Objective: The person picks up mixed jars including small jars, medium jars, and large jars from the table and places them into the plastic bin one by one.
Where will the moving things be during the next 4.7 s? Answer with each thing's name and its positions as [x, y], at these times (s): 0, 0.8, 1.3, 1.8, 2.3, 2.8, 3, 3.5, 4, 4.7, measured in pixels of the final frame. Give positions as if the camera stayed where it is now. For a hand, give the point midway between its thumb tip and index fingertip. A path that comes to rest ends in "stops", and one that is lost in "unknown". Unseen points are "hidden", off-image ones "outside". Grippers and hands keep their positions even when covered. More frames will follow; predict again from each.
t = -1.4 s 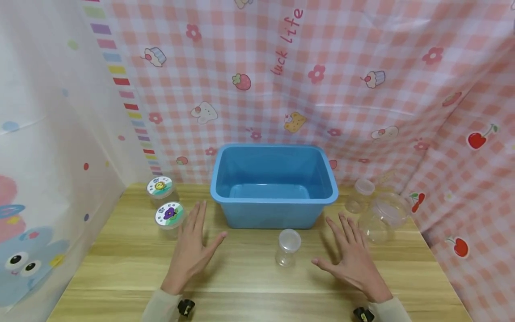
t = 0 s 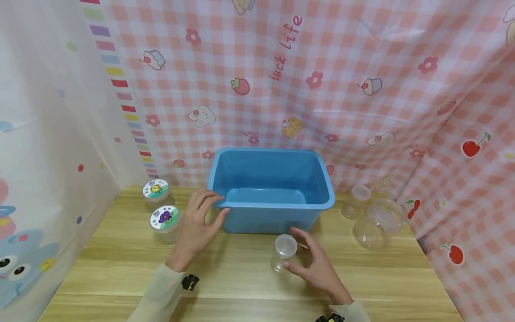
small clear lidded jar: [283, 253] [283, 253] [283, 252] [283, 249] [288, 241] [294, 231] [296, 226] [302, 213] [309, 196] [312, 179]
right hand: [285, 242] [283, 247] [283, 246] [283, 243] [288, 237] [295, 226] [296, 221] [302, 210] [309, 194] [312, 176]

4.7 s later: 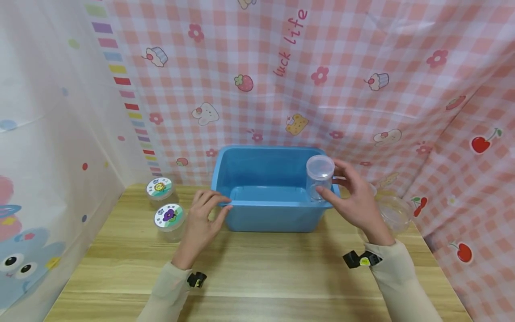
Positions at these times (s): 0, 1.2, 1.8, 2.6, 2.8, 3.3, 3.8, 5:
small clear lidded jar: [319, 177] [262, 193] stops
large clear lidded jar: [393, 217] [393, 217] [393, 217] [393, 217] [393, 217] [393, 217] [393, 217] [378, 218]
right hand: [317, 174] [310, 179] [312, 185] [325, 191] [331, 192] [350, 195] [368, 196] [389, 209]

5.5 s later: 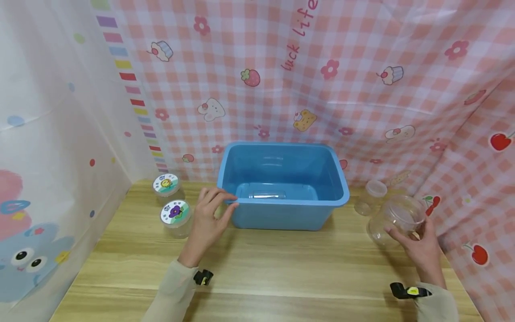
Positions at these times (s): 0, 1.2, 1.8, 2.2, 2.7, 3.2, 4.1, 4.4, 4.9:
large clear lidded jar: [396, 221] [396, 220] [394, 213] [394, 206] [392, 196] [389, 186] [367, 169] [354, 167] [333, 168]
right hand: [392, 214] [394, 212] [392, 208] [391, 203] [388, 194] [384, 184] [363, 170] [351, 168] [330, 167]

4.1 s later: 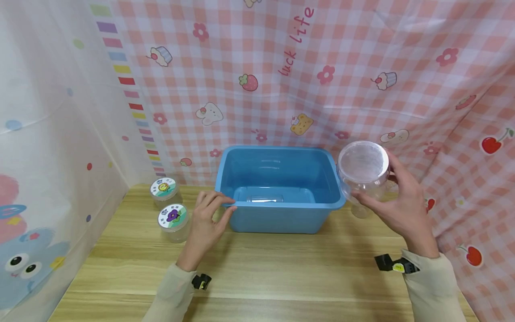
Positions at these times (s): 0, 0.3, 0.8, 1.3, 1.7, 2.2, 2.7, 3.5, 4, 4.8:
large clear lidded jar: [363, 170] [350, 168] [331, 169] [315, 169] [290, 194] stops
right hand: [359, 172] [348, 170] [327, 169] [314, 172] [308, 179] [316, 176] [327, 174] [344, 174] [352, 177] [363, 182]

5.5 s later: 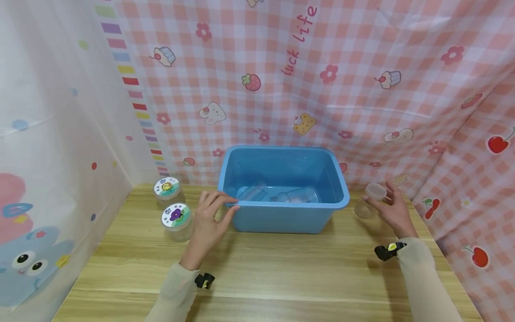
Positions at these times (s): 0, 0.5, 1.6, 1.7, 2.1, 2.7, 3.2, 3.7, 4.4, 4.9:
small clear lidded jar: [370, 199] [370, 200] [371, 200] [371, 199] [371, 196] [370, 190] [369, 182] [369, 174] [359, 164] [339, 164]
right hand: [369, 187] [364, 191] [365, 189] [365, 189] [365, 187] [363, 180] [361, 173] [362, 166] [350, 159] [330, 160]

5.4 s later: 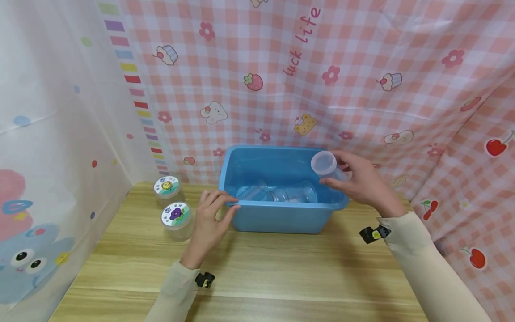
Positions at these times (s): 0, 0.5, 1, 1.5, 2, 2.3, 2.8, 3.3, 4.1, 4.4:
small clear lidded jar: [330, 168] [318, 194] stops
left hand: [239, 202] [239, 202] [239, 202] [239, 202] [239, 202] [239, 202] [239, 202] [238, 202] [227, 197] [213, 196]
right hand: [318, 169] [319, 168] [322, 174] [323, 184] [319, 195] [320, 200] [324, 208] stops

